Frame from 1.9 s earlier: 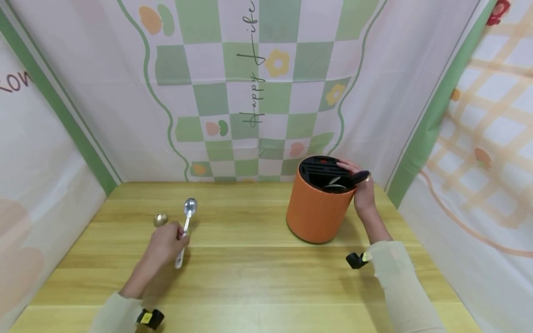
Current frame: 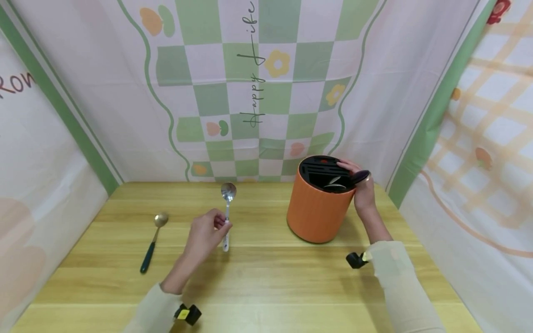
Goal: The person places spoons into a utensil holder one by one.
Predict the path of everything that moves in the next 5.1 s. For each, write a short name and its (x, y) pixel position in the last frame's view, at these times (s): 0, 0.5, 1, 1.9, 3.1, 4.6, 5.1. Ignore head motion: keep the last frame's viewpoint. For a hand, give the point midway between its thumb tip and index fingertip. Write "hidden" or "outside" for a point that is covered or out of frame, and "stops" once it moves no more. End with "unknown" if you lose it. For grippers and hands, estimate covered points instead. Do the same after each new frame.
silver spoon with white handle: (227, 215) (242, 208) (261, 198) (290, 176) (321, 149) hidden hidden
left hand: (241, 223) (255, 218) (274, 209) (302, 186) (333, 158) (317, 179) (299, 186)

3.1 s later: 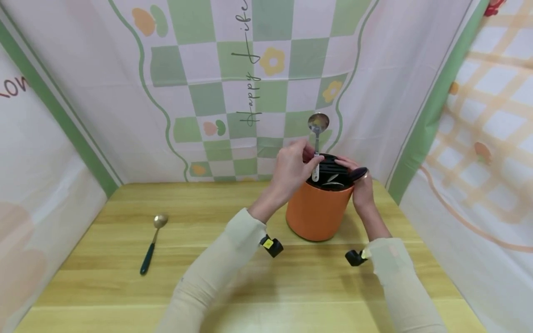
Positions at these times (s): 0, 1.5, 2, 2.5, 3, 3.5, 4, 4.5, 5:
left hand: (330, 156) (315, 177) (296, 184) (278, 196) (259, 206) (239, 213) (219, 221) (197, 226) (176, 233)

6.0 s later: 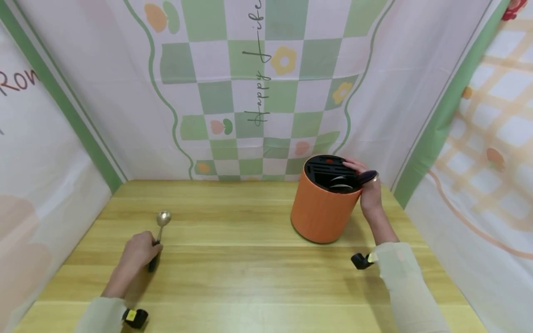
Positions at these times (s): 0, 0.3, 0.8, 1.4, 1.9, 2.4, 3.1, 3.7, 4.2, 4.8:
gold spoon with dark green handle: (158, 240) (158, 239) (159, 236) (171, 230) (180, 228) (188, 227) (203, 224) (212, 222) (226, 217) (240, 212)
left hand: (169, 247) (169, 249) (171, 248) (182, 238) (191, 237) (199, 235) (214, 233) (223, 231) (237, 224) (251, 222)

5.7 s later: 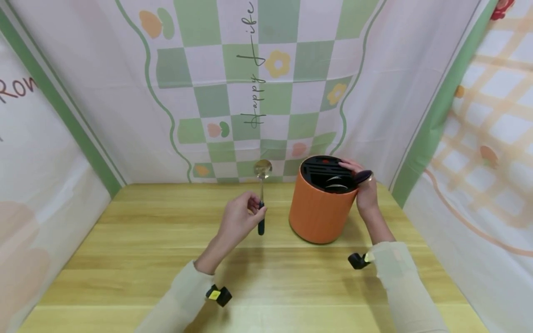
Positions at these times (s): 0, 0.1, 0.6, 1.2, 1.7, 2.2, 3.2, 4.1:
gold spoon with dark green handle: (262, 197) (264, 195) (279, 183) (301, 164) (314, 147) (326, 151) (321, 177) (321, 180)
left hand: (274, 207) (277, 205) (291, 194) (313, 174) (326, 159) (336, 162) (328, 178) (291, 185)

